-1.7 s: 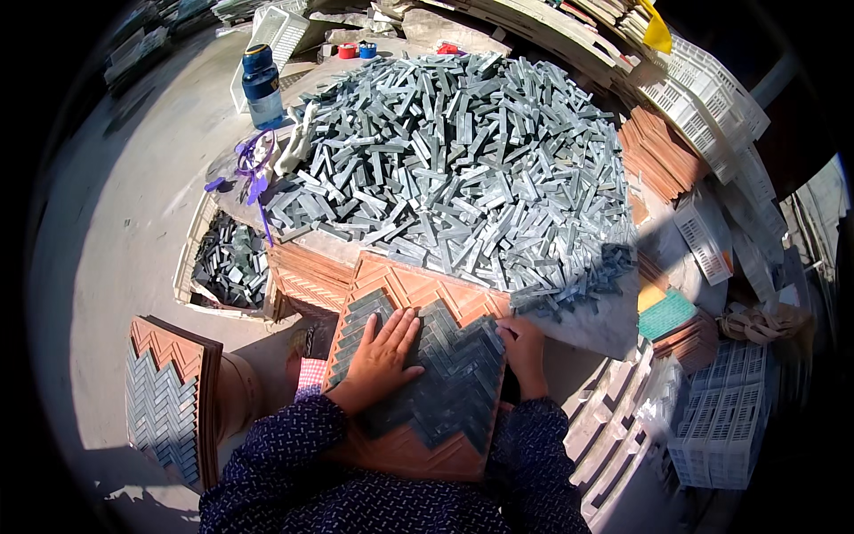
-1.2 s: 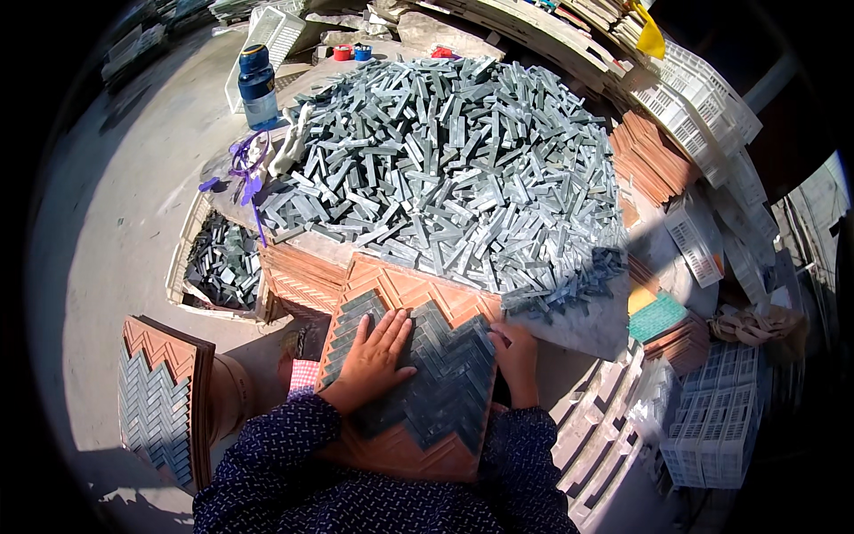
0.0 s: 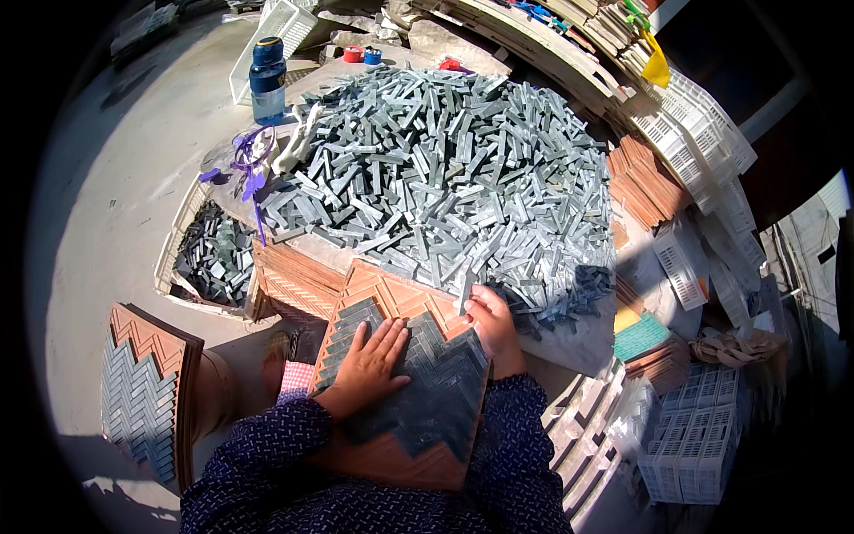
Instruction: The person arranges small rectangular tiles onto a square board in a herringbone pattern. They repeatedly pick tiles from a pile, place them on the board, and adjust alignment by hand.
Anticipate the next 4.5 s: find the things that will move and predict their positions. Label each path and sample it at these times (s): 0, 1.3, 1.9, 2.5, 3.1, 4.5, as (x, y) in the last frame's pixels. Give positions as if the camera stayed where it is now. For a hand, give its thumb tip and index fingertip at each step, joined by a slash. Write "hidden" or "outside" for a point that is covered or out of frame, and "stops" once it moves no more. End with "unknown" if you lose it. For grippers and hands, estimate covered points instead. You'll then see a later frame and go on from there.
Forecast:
pale terracotta mold board: hidden hidden (296, 279) (307, 282) (308, 287) (127, 263)
small gray rectangular tile: (464, 295) (388, 309) hidden hidden hidden hidden
left hand: (409, 379)/(405, 331) (365, 422)/(372, 402) (268, 274)/(270, 277) (321, 287)/(316, 296) (320, 323)/(307, 313) (48, 249)/(58, 242)
right hand: (464, 302)/(459, 291) (390, 312)/(383, 291) (492, 406)/(493, 397) (500, 407)/(493, 406) (493, 405)/(493, 406) (447, 380)/(456, 352)

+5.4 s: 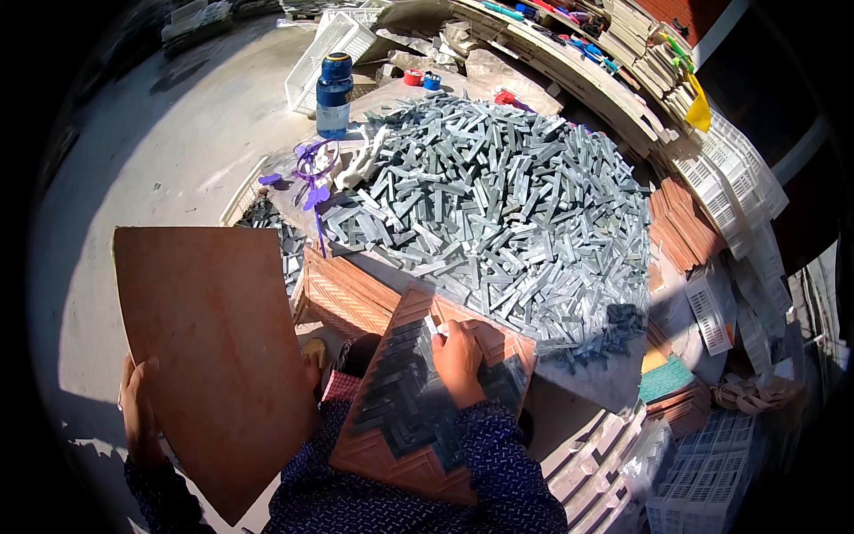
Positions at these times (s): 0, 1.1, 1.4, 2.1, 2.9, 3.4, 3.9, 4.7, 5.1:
orange herringbone mold board: (432, 396) (432, 396) (439, 395) (438, 398) (512, 387) stops
pale terracotta mold board: (213, 358) (217, 358) (223, 354) (221, 351) (369, 376) (431, 417) (500, 301) (470, 368) (443, 422)
left hand: (145, 362)/(151, 341) (145, 353)/(153, 337) (149, 353)/(158, 330) (152, 339)/(166, 337) (218, 326)/(233, 316) (351, 332)/(358, 339) (376, 247)/(387, 244) (385, 307)/(398, 298) (361, 368)/(381, 336)
right hand: (434, 336)/(443, 332) (438, 331)/(440, 325) (406, 353)/(414, 326) (493, 382)/(515, 355) (472, 435)/(481, 393) (507, 457)/(517, 432) (628, 369)/(593, 342) (589, 396)/(568, 379) (518, 464)/(524, 439)

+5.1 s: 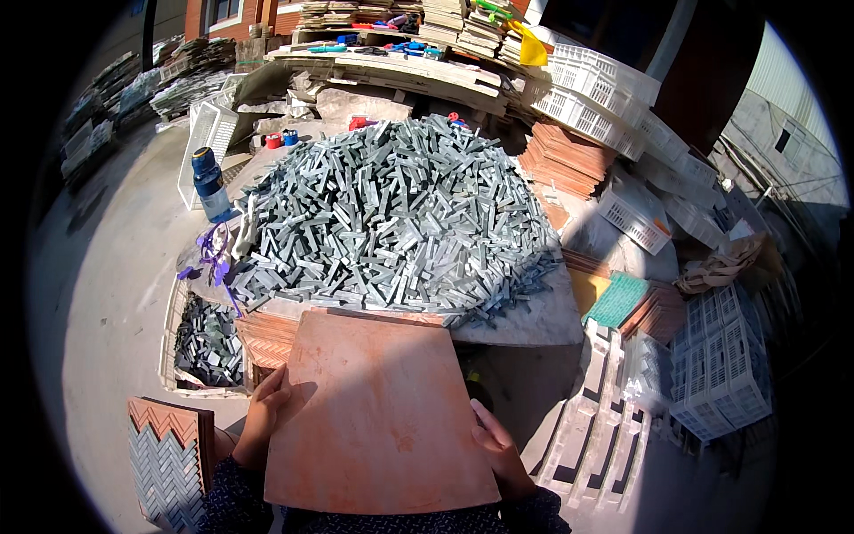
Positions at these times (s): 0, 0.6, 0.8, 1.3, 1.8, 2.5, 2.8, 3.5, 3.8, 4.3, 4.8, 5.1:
pale terracotta mold board: (379, 414) (386, 405) (382, 404) (385, 401) (381, 399) (382, 409) (380, 409) (377, 370) stops
left hand: (290, 391)/(300, 361) (309, 404)/(309, 383) (304, 397)/(297, 381) (323, 415)/(312, 397) (307, 406)/(301, 390) (335, 339)/(331, 317) (335, 343)/(330, 319) (314, 326)/(318, 331) (318, 323)/(307, 319) (331, 314)/(330, 291) (326, 329)/(320, 298) (328, 343)/(313, 339)
right hand: (473, 429)/(469, 404) (462, 425)/(470, 400) (457, 428)/(465, 400) (453, 419)/(459, 398) (447, 405)/(458, 385) (409, 346)/(413, 323) (411, 345)/(416, 323) (441, 344)/(436, 348) (441, 341)/(447, 332) (427, 315)/(430, 295) (430, 321)/(433, 297) (452, 352)/(465, 332)

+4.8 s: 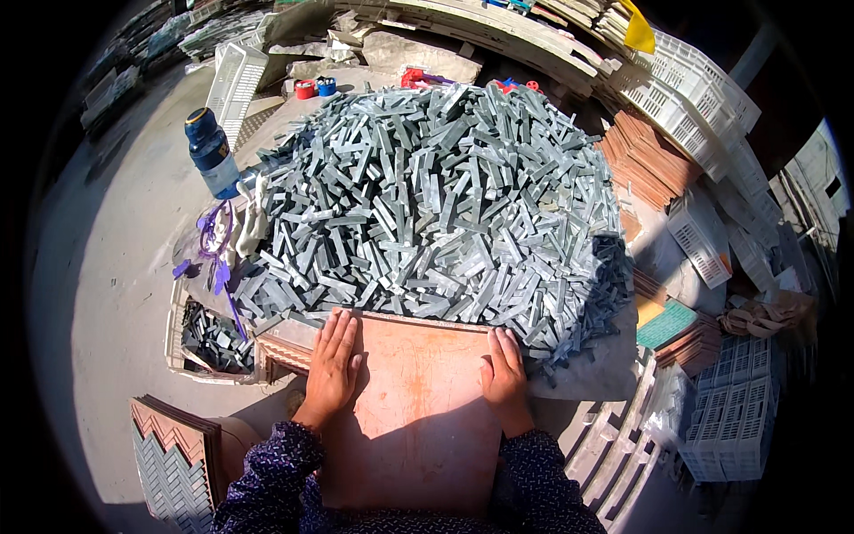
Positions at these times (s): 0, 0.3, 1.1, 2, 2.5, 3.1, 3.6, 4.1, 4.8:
left hand: (356, 355)/(353, 318) (358, 370)/(339, 357) (373, 424)/(387, 413) (341, 442)/(346, 418) (335, 351)/(338, 325) (351, 310)/(335, 300) (330, 379)/(325, 367) (332, 370)/(333, 359) (323, 491)/(312, 484)
right hand: (485, 360)/(494, 333) (502, 397)/(520, 374) (526, 431)/(511, 422) (499, 460)/(493, 450) (493, 389)/(504, 366) (486, 358)/(494, 354) (479, 408)/(466, 402) (468, 420)/(460, 411) (471, 507)/(484, 495)

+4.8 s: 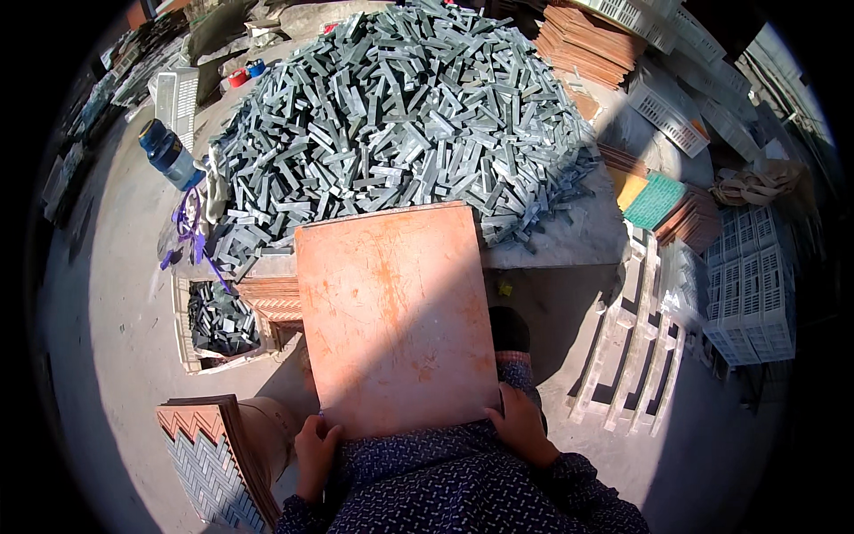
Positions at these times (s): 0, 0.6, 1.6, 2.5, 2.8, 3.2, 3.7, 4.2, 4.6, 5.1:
pale terracotta mold board: (398, 324) (401, 319) (405, 316) (402, 331) (400, 327) (397, 330) (409, 328) (411, 330) (402, 332) (405, 304)
left hand: (338, 430)/(326, 427) (327, 268)/(319, 239) (316, 278)/(321, 286) (344, 281)/(351, 287) (342, 274)/(353, 283) (331, 269)/(343, 280) (334, 270)/(341, 275) (342, 304)/(349, 308) (334, 319)/(340, 318) (323, 284)/(331, 284)
right hand: (487, 409)/(498, 393) (401, 244)/(400, 219) (473, 268)/(466, 279) (404, 253)/(395, 223) (366, 256)/(363, 231) (356, 275)/(352, 234) (452, 273)/(467, 247) (467, 296)/(462, 297) (461, 311)/(453, 306) (475, 291)/(467, 282)

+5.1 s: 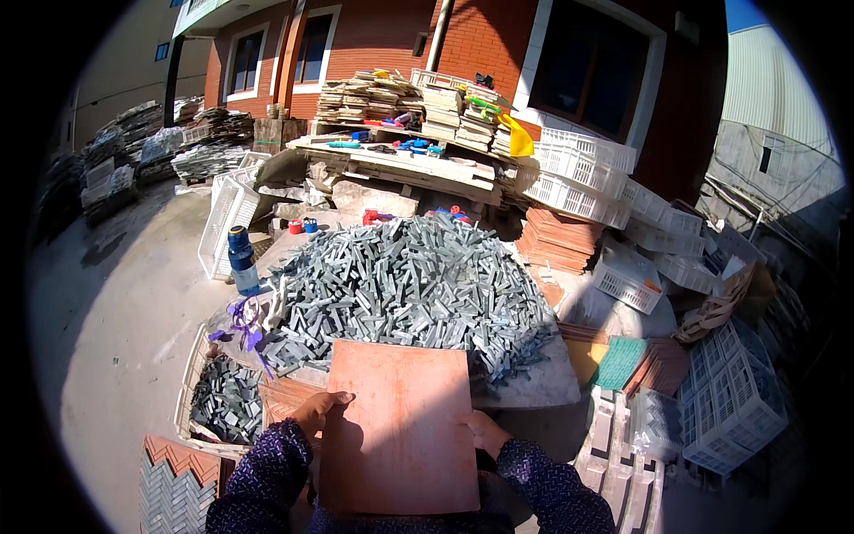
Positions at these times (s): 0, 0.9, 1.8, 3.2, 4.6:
orange herringbone mold board: hidden (378, 422) (377, 417) (410, 267) (419, 243)
pale terracotta mold board: (399, 426) hidden hidden (382, 422) (382, 431)
left hand: (346, 395)/(349, 399) (315, 427)/(329, 412) (303, 475)/(300, 453) (349, 284)/(354, 286) (313, 441)/(323, 439)
right hand: (451, 420)/(447, 416) (434, 433)/(429, 419) (449, 485)/(454, 468) (461, 312)/(454, 314) (451, 444)/(443, 437)

